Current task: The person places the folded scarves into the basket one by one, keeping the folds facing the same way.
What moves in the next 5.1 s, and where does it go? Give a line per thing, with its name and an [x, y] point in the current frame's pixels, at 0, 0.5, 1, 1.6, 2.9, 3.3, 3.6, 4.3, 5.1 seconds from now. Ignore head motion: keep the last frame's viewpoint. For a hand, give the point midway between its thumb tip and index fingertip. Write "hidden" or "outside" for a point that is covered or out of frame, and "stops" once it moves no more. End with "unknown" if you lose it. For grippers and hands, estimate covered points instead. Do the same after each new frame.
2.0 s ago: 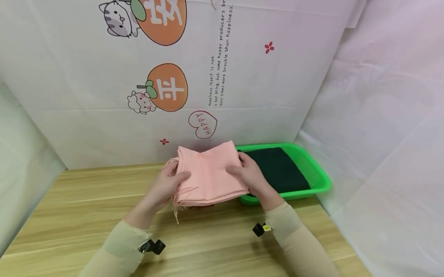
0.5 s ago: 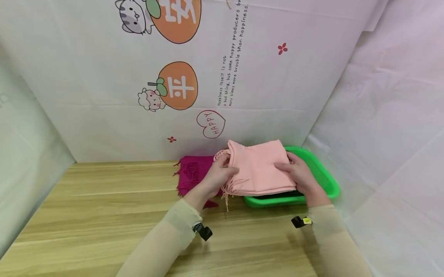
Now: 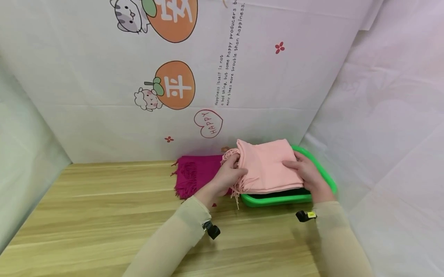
light pink folded scarf: [267, 168] [275, 165] [277, 166] [278, 168] [275, 170] [272, 171] [271, 171] [274, 172] [274, 172]
left hand: [250, 160] [257, 160] [262, 160] [261, 162] [257, 168] [259, 180] [256, 176] [221, 171] [191, 169]
right hand: [288, 154] [296, 152] [298, 154] [298, 156] [299, 161] [298, 162] [293, 162] [265, 160] [232, 162]

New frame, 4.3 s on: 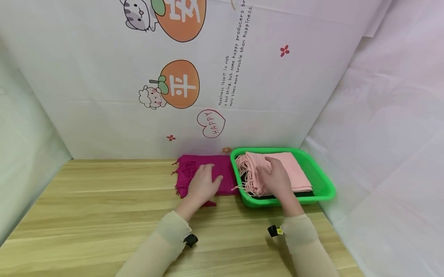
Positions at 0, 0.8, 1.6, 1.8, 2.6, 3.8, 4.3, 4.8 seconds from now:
magenta folded scarf: [207, 173] [207, 173] [204, 176] [204, 176] [204, 176] [198, 181] [193, 185] [191, 187]
left hand: [222, 171] [192, 169] [191, 172] [192, 175] [192, 178] [181, 186] [174, 185] [173, 186]
right hand: [266, 161] [234, 162] [214, 170] [214, 172] [217, 174] [220, 176] [223, 175] [222, 181]

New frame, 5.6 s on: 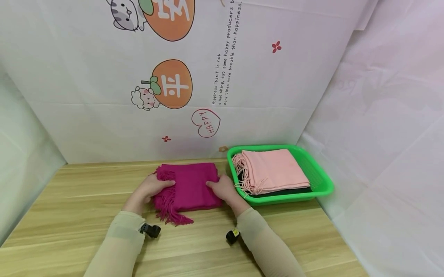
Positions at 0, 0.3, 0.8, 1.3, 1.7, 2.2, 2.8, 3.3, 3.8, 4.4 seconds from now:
left hand: [175, 182] [176, 180] [175, 180] [171, 180] [171, 179] [170, 178] [172, 178] [172, 177] [172, 175] [174, 173]
right hand: [216, 179] [214, 182] [213, 180] [213, 180] [213, 180] [212, 179] [212, 178] [210, 176] [210, 175] [212, 170]

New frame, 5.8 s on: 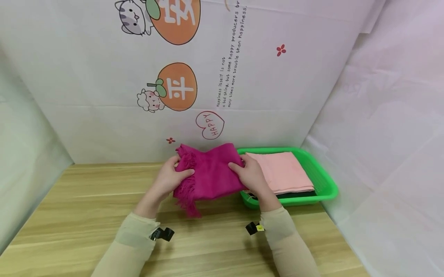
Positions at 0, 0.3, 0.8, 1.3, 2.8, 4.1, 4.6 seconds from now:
magenta folded scarf: [209, 173] [218, 171] [233, 168] [252, 166] [279, 164] [278, 172] [280, 172]
left hand: [194, 165] [203, 164] [218, 160] [236, 158] [260, 157] [252, 166] [268, 161]
right hand: [234, 162] [243, 160] [259, 157] [276, 155] [304, 153] [306, 162] [302, 158]

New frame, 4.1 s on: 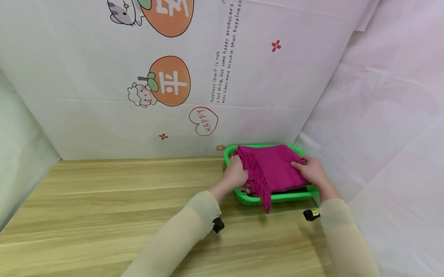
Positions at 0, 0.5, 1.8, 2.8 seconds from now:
left hand: [246, 163] [262, 158] [263, 175] [261, 178]
right hand: [299, 159] [295, 155] [273, 168] [271, 172]

